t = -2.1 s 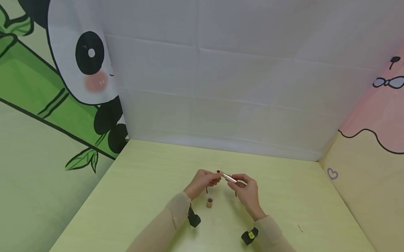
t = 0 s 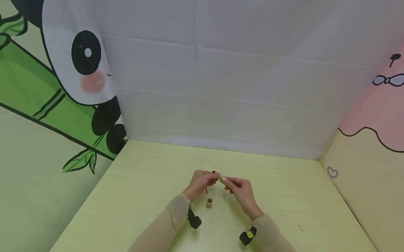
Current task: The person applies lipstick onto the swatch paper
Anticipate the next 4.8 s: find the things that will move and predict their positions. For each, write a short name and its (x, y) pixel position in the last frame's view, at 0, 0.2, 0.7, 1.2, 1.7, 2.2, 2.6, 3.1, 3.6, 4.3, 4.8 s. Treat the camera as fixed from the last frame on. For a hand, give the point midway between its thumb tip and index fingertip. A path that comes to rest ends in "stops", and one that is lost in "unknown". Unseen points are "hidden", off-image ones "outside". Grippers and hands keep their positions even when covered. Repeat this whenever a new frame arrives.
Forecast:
left hand: (214, 175) (215, 175) (214, 176) (214, 176) (214, 175) (214, 175) (213, 176) (213, 176) (212, 185) (211, 200) (206, 203)
right hand: (218, 179) (218, 179) (218, 181) (218, 182) (219, 180) (218, 181) (218, 182) (218, 183) (222, 184) (225, 188) (224, 188)

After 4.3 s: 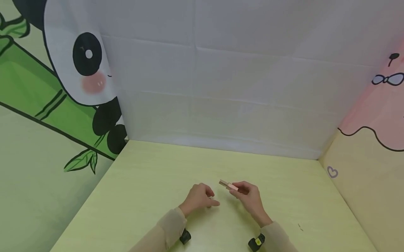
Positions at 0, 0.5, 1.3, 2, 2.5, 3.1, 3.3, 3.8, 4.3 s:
rose-gold lipstick cap: (208, 201) (208, 200) (212, 198) (206, 184) (212, 175) (213, 174) (214, 175) (217, 177) (220, 179)
left hand: (210, 200) (206, 202) (208, 196) (208, 180) (207, 171) (207, 171) (208, 171) (211, 174) (214, 177)

